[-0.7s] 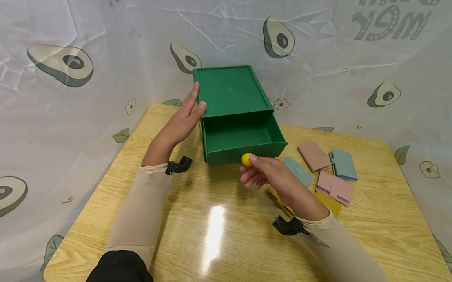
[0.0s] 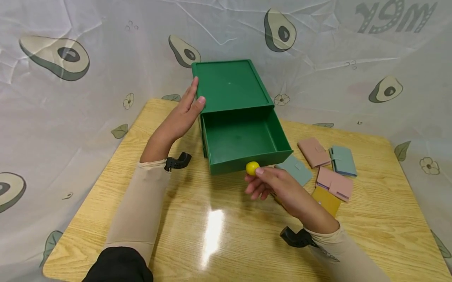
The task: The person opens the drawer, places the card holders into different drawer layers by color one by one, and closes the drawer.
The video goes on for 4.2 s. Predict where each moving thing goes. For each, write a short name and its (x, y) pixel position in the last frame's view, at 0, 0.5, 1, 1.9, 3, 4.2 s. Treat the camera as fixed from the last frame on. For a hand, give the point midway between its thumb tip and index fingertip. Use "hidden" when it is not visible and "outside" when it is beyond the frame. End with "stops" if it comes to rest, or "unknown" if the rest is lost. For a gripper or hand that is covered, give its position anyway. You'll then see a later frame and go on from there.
yellow card holder with strap: (285, 196) (285, 196) (285, 196) (281, 190) (285, 182) (272, 111)
right hand: (246, 175) (266, 172) (272, 179) (270, 186) (274, 179) (267, 111)

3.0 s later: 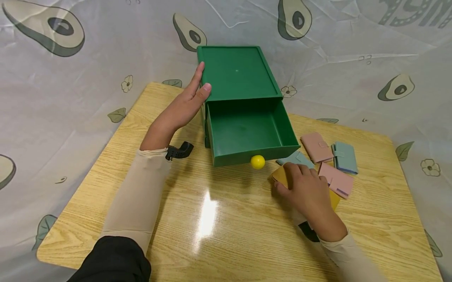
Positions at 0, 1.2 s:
yellow card holder with strap: (291, 179) (290, 106)
right hand: (277, 174) (278, 105)

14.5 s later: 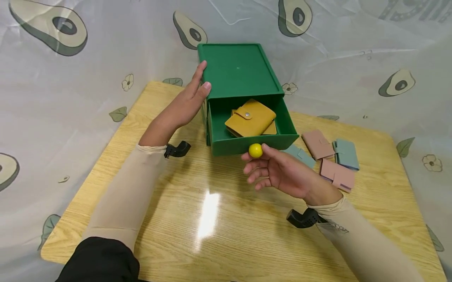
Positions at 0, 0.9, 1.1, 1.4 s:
green drawer with yellow knob: (251, 128) (246, 110) (245, 108) (244, 105)
right hand: (248, 152) (241, 118) (241, 116) (240, 112)

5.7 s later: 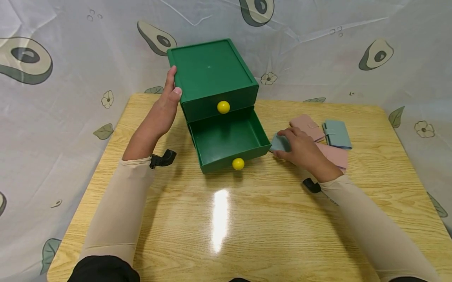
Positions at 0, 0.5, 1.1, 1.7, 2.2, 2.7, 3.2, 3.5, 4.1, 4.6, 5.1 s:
light blue card holder: (286, 146) (286, 145) (289, 131) (254, 121) (234, 130) (236, 143) stops
right hand: (271, 143) (272, 144) (276, 129) (241, 124) (222, 134) (225, 135) (250, 132) (267, 130) (302, 123) (321, 128) (327, 131)

